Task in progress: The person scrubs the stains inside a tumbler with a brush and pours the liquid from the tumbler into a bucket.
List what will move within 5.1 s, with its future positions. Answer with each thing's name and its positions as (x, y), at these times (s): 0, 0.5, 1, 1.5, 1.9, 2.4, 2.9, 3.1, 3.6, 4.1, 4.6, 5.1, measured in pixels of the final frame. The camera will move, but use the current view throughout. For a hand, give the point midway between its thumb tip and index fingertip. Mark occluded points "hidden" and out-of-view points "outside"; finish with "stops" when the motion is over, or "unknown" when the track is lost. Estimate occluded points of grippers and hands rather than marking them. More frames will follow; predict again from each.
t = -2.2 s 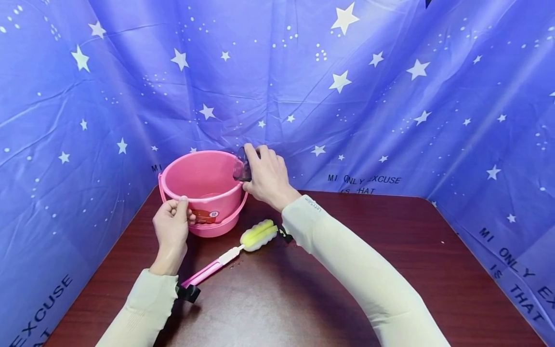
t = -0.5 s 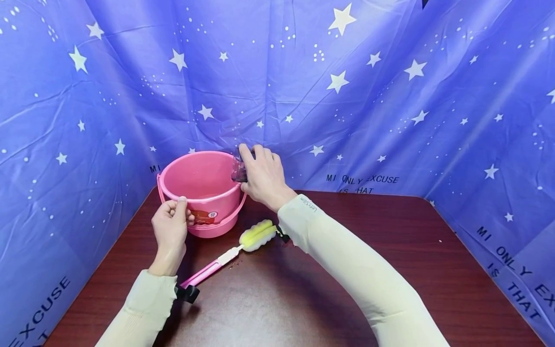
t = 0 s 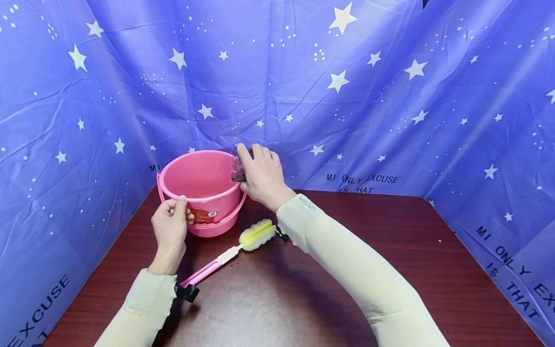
dark translucent tumbler: (241, 167) (240, 168) (239, 169) (238, 169) (236, 169) (235, 169) (233, 168) (235, 169) (242, 165) (246, 169) (251, 172) (258, 179)
right hand: (248, 165) (247, 165) (246, 165) (244, 165) (243, 161) (233, 161) (229, 162) (235, 160) (249, 166) (254, 171) (260, 173) (265, 180)

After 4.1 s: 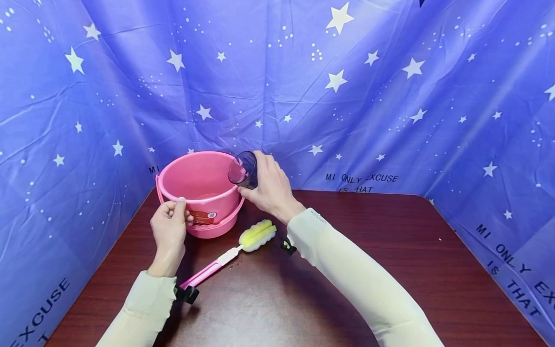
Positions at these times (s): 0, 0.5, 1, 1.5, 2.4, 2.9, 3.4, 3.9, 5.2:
dark translucent tumbler: (245, 170) (249, 173) (257, 180) (265, 186) (278, 194) (282, 199) (287, 203) (296, 206) (311, 214)
right hand: (252, 171) (258, 174) (264, 181) (273, 188) (286, 196) (290, 200) (296, 204) (304, 207) (319, 213)

